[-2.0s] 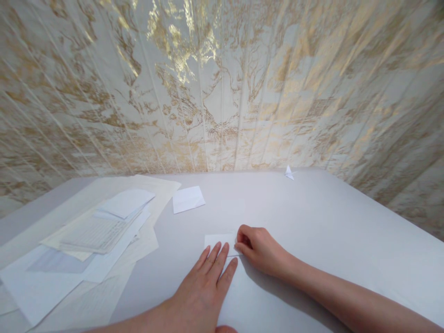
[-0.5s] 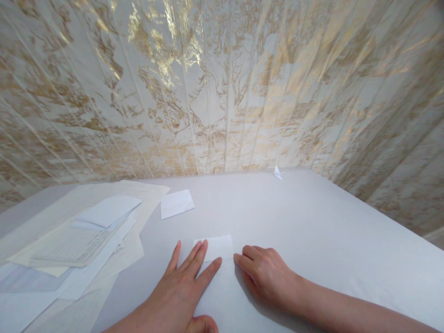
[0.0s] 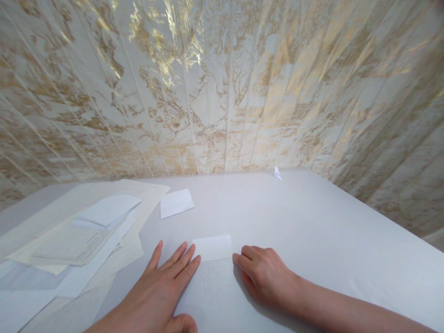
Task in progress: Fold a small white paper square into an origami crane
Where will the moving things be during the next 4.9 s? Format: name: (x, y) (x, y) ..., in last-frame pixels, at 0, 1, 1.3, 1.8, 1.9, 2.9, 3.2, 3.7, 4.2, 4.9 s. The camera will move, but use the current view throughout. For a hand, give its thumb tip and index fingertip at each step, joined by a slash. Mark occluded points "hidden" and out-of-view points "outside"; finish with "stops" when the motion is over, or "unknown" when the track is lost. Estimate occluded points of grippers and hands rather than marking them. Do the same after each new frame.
small white origami paper: (212, 248) (211, 243) (213, 244) (215, 247) (215, 246) (213, 250) (215, 256) (221, 252) (217, 254) (218, 255)
left hand: (200, 332)/(202, 261) (244, 325)/(238, 249) (225, 309)/(228, 248) (209, 295)/(209, 239) unknown
right hand: (246, 268)/(241, 269) (243, 270)/(238, 269) (246, 269)/(240, 270) (245, 270)/(241, 271) (246, 269)/(242, 271) (239, 254)/(235, 239) (235, 262)/(230, 231) (241, 263)/(228, 266) (233, 263)/(221, 267) (232, 258)/(229, 245)

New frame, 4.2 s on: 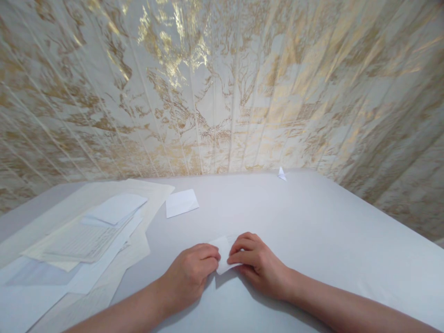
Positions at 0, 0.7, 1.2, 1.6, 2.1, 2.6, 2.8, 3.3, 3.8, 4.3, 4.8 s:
small white origami paper: (223, 254) (224, 255) (224, 259) (223, 267) (224, 254) (226, 250) (226, 251) (226, 256) (226, 258) (217, 233) (218, 228)
left hand: (211, 264)/(222, 277) (217, 263)/(216, 263) (222, 268)/(222, 259) (218, 242)/(214, 227) (223, 248)/(226, 238) (222, 249)/(226, 240) (222, 248)/(228, 242) (222, 250)/(226, 240) (226, 253)/(225, 236) (234, 243)/(221, 224) (229, 240)/(216, 220)
right hand: (239, 263)/(227, 267) (238, 259)/(235, 245) (243, 260)/(234, 267) (241, 268)/(234, 274) (232, 257)/(240, 262) (234, 251)/(241, 258) (233, 251)/(240, 258) (233, 252)/(237, 254) (234, 254)/(239, 263) (226, 230)/(233, 238) (228, 225)/(233, 233)

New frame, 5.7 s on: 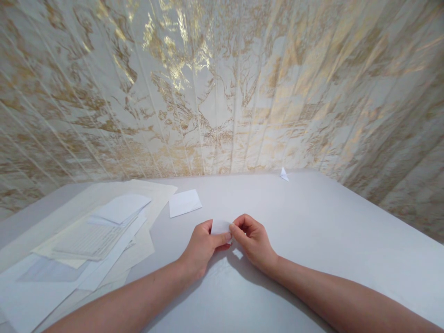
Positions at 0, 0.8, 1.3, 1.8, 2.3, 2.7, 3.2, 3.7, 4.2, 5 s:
small white origami paper: (221, 230) (227, 229) (226, 226) (226, 226) (225, 228) (223, 224) (225, 227) (223, 231) (221, 238) (221, 240)
left hand: (234, 234)/(230, 230) (225, 234)/(218, 237) (221, 232)/(218, 238) (221, 232)/(216, 237) (223, 232)/(215, 236) (219, 219)/(218, 227) (221, 221)/(217, 228) (221, 227)/(216, 228) (220, 228)/(214, 218) (220, 229)/(218, 220)
right hand: (231, 226)/(235, 233) (235, 220)/(239, 227) (227, 230)/(236, 239) (232, 232)/(239, 241) (237, 229)/(227, 221) (241, 229)/(228, 220) (242, 233)/(228, 236) (235, 246)/(226, 224) (237, 232)/(224, 220) (239, 230)/(224, 222)

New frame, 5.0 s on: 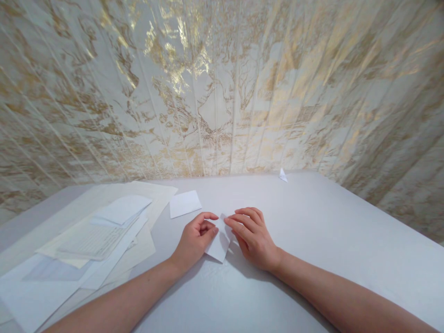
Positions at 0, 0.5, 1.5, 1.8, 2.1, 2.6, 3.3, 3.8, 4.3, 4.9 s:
small white origami paper: (221, 240) (221, 236) (226, 242) (228, 244) (229, 242) (228, 231) (224, 240) (219, 249) stops
left hand: (220, 229)/(218, 221) (218, 229)/(217, 220) (222, 233)/(222, 227) (224, 236)/(230, 227) (222, 242)/(232, 228) (209, 237)/(227, 236) (210, 243)/(218, 243) (202, 259)/(213, 259) (209, 265)/(212, 271) (207, 252)/(210, 239)
right hand: (238, 230)/(224, 222) (233, 227)/(230, 216) (238, 227)/(233, 231) (237, 227)/(236, 231) (234, 226)/(236, 230) (239, 221)/(239, 219) (239, 246)/(229, 248) (235, 255)/(226, 261) (225, 269)/(223, 269) (231, 249)/(222, 241)

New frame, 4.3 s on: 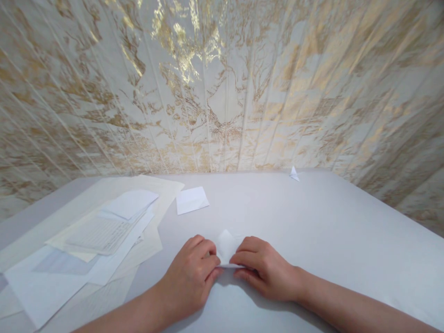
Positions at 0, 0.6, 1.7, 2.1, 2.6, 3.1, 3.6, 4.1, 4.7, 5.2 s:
left hand: (218, 267)/(221, 273) (216, 252)/(218, 238) outside/(236, 266) outside/(238, 264) outside/(235, 259) (254, 326)/(240, 259) outside/(211, 269) (208, 263)/(204, 260) (210, 264)/(213, 271) (218, 268)/(221, 277)
right hand: (236, 272)/(233, 271) (240, 250)/(231, 241) (240, 249)/(231, 249) (240, 250)/(232, 245) (265, 258)/(246, 237) (253, 275)/(241, 270) (252, 277)/(241, 269) (253, 276)/(241, 268) (261, 276)/(243, 260) (256, 273)/(240, 265)

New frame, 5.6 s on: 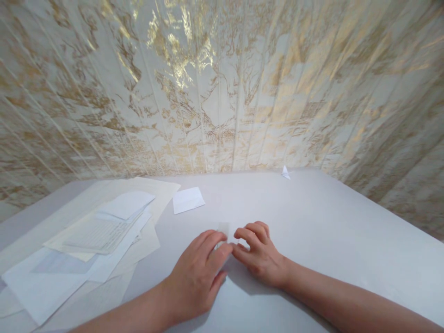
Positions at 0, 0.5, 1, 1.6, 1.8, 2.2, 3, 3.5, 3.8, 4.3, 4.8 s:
small white origami paper: (225, 237) (225, 224) (224, 224) (223, 230) (223, 228) (223, 228) (221, 226) (221, 226) (222, 226) (221, 227) (222, 232)
left hand: (220, 269)/(233, 254) (212, 228)/(221, 225) (213, 233)/(211, 240) (212, 236)/(222, 233) (233, 266)/(230, 237) (236, 276)/(228, 237) (236, 275)/(226, 235) (235, 275)/(226, 235) (236, 274)/(226, 234) (218, 231)/(215, 214) (216, 241)/(220, 227)
right hand: (239, 246)/(233, 250) (239, 229)/(235, 232) (235, 230)/(235, 237) (235, 229)/(228, 227) (234, 229)/(227, 229) (232, 228)/(227, 228) (232, 227)/(225, 226) (232, 226)/(225, 226) (231, 226)/(228, 218) (232, 228)/(230, 225) (232, 231)/(233, 232)

